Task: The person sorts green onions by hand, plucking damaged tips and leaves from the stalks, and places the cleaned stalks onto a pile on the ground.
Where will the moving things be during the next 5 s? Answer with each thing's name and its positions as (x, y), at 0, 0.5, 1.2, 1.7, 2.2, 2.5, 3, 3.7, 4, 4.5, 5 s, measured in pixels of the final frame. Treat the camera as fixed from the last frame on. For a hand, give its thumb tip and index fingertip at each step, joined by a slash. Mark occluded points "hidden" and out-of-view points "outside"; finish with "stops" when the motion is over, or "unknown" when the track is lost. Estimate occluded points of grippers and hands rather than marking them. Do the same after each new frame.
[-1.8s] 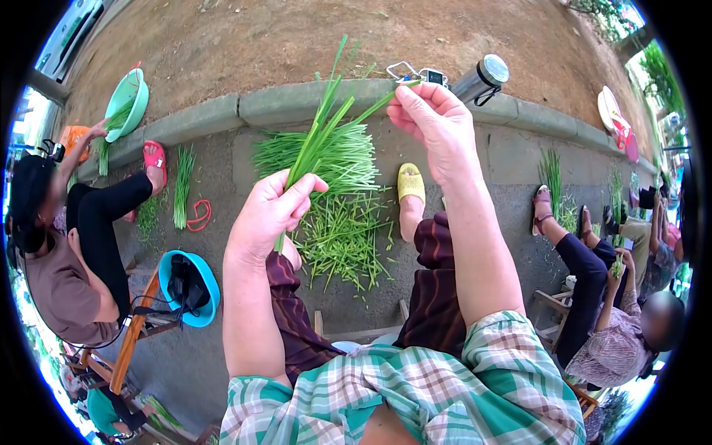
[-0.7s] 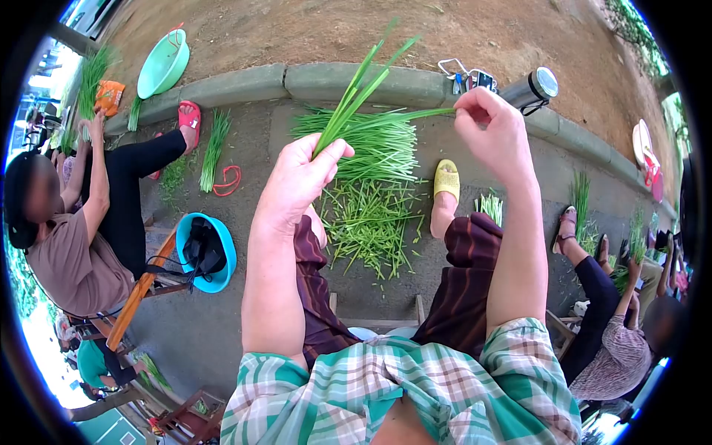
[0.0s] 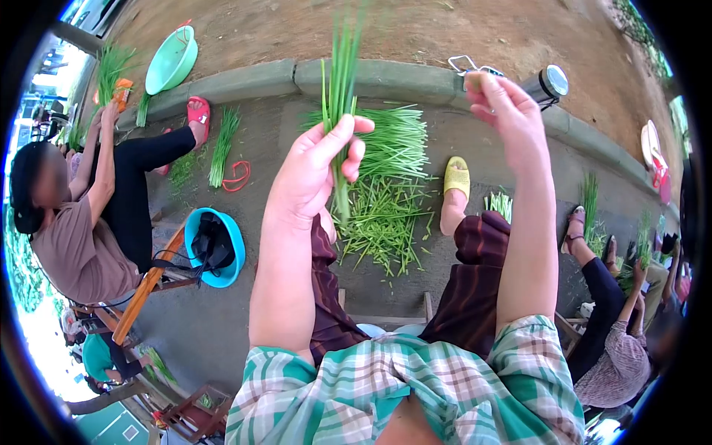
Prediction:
small bunch of green onions: (339, 120) (311, 119) (310, 115) (356, 136) (386, 149) (494, 167) (525, 241) (505, 227) hidden hidden hidden
left hand: (349, 119)/(369, 127) (295, 100)/(330, 92) (317, 107)/(325, 95) (345, 153)/(345, 146) (362, 149)/(370, 131) (391, 143)/(387, 106) (403, 185)/(405, 151) (426, 210)/(427, 175) (417, 216)/(417, 179) unknown
right hand: (495, 71)/(481, 73) (385, 164)/(384, 157) (389, 131)/(361, 142) (364, 168)/(363, 156) (387, 150)/(396, 143) (451, 149)/(461, 150) (524, 238)/(527, 244) (492, 230)/(514, 217) (490, 224)/(509, 219) (465, 175)/(466, 169) (398, 160)/(392, 154)

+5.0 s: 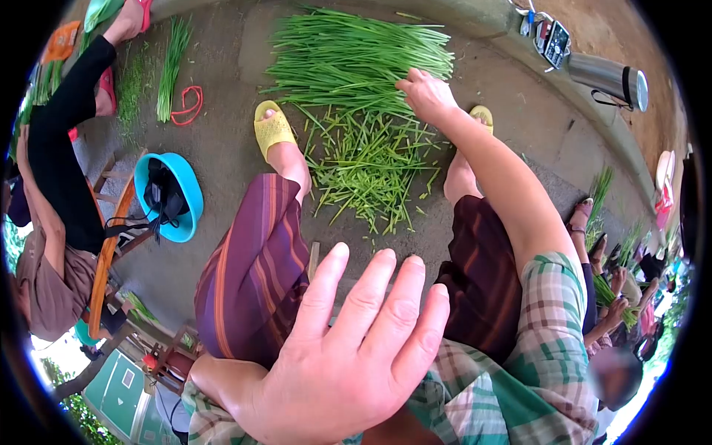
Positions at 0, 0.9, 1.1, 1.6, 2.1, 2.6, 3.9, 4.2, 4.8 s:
thick bunch of green onions: hidden hidden hidden hidden hidden hidden (367, 60) (372, 34) (387, 83)
left hand: (428, 348)/(436, 292) (396, 326)/(412, 278) (406, 338)/(407, 279) (405, 335)/(402, 279) unknown
right hand: (409, 99)/(401, 88) (423, 91)/(419, 85) (415, 96)/(418, 88) (413, 105)/(416, 86) (415, 100)/(417, 88) (412, 100)/(413, 89) (393, 72)/(402, 92) (397, 43)/(391, 73) (408, 107)/(421, 97)

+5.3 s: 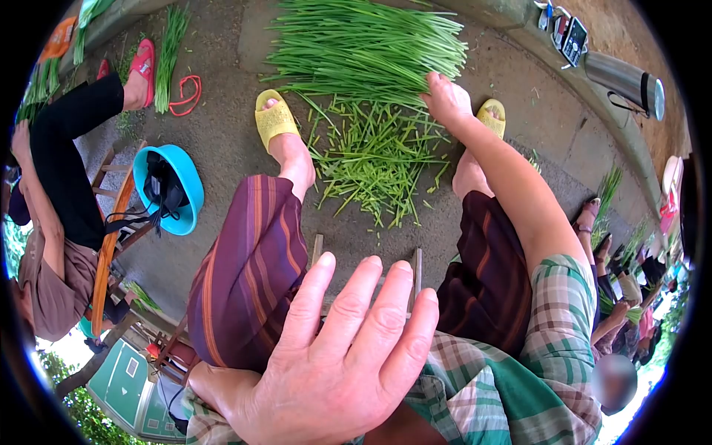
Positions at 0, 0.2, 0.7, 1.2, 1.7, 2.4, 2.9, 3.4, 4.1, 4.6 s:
thick bunch of green onions: (400, 71) (401, 70) (399, 72) (386, 72) (406, 58) (385, 34) (417, 11) (32, 238) hidden hidden
left hand: (408, 342)/(425, 299) (406, 328)/(422, 285) (418, 353)/(425, 299) (416, 351)/(423, 297) (402, 327)/(429, 288) (428, 322)/(439, 257) (580, 245)/(520, 159) unknown
right hand: (424, 95)/(432, 83) (425, 95)/(432, 84) (421, 91)/(428, 82) (403, 90)/(408, 100) (423, 85)/(431, 94) (411, 57)/(398, 74) (550, 277)/(462, 252) (597, 200)/(510, 161) unknown

